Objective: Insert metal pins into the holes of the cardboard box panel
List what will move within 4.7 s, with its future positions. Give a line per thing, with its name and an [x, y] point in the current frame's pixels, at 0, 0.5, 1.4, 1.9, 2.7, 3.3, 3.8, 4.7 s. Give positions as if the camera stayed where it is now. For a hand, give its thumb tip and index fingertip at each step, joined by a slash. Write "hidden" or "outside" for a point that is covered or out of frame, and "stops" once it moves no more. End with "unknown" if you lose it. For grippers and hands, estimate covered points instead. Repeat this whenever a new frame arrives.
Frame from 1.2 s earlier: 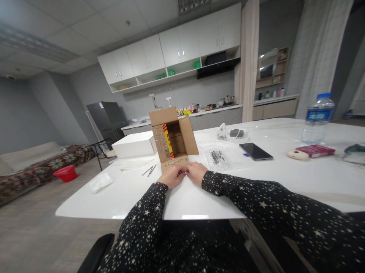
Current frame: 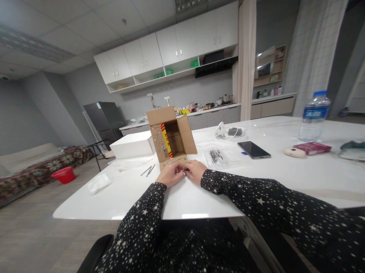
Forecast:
left hand: [182, 172]/[183, 172] [177, 162]/[177, 161] [176, 159]/[176, 157] [177, 158]/[178, 156] [179, 162]/[180, 160] [178, 163]/[180, 160] [178, 163]/[179, 161] [175, 162]/[176, 161]

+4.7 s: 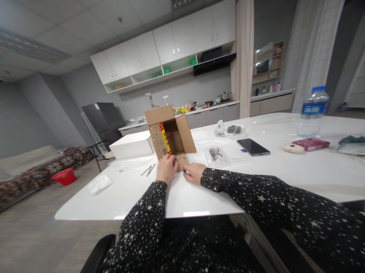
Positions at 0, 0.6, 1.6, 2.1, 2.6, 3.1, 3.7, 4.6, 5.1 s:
left hand: [175, 161]/[176, 161] [173, 161]/[173, 161] [170, 161]/[171, 161] [167, 161]/[168, 162] stops

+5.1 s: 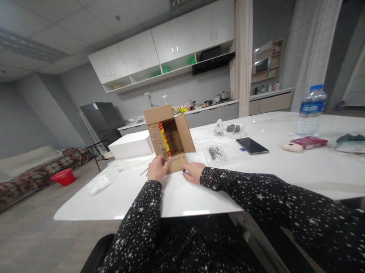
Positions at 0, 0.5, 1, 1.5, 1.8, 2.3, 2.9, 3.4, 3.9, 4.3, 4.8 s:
left hand: [166, 162]/[166, 162] [163, 158]/[164, 156] [175, 165]/[176, 164] [176, 171]/[180, 170] [177, 172]/[181, 171] [177, 171]/[181, 171] [168, 162]/[168, 159] [167, 162]/[168, 162] [167, 161]/[168, 161] [168, 162]/[168, 161] [166, 158]/[165, 158]

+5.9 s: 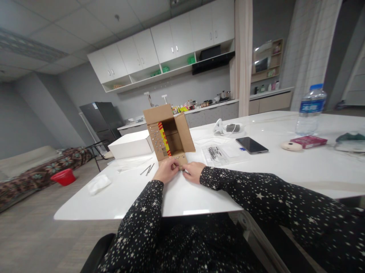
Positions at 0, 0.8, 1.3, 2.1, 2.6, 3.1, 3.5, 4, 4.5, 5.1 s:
left hand: [177, 167]/[179, 167] [178, 170]/[181, 170] [180, 170]/[182, 169] [170, 162]/[169, 159] [168, 162]/[169, 160] [166, 162]/[169, 160] [167, 162]/[169, 159] [168, 163]/[168, 162] [165, 157]/[166, 157] [177, 162]/[178, 161]

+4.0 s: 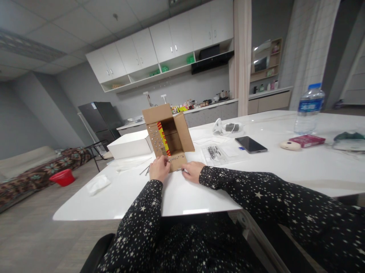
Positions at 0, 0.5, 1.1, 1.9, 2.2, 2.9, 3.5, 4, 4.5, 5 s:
left hand: [168, 163]/[168, 162] [165, 157]/[165, 157] [176, 162]/[178, 161] [178, 167]/[180, 167] [179, 168]/[181, 168] [177, 166]/[178, 166] [168, 162]/[169, 160] [169, 162]/[171, 159] stops

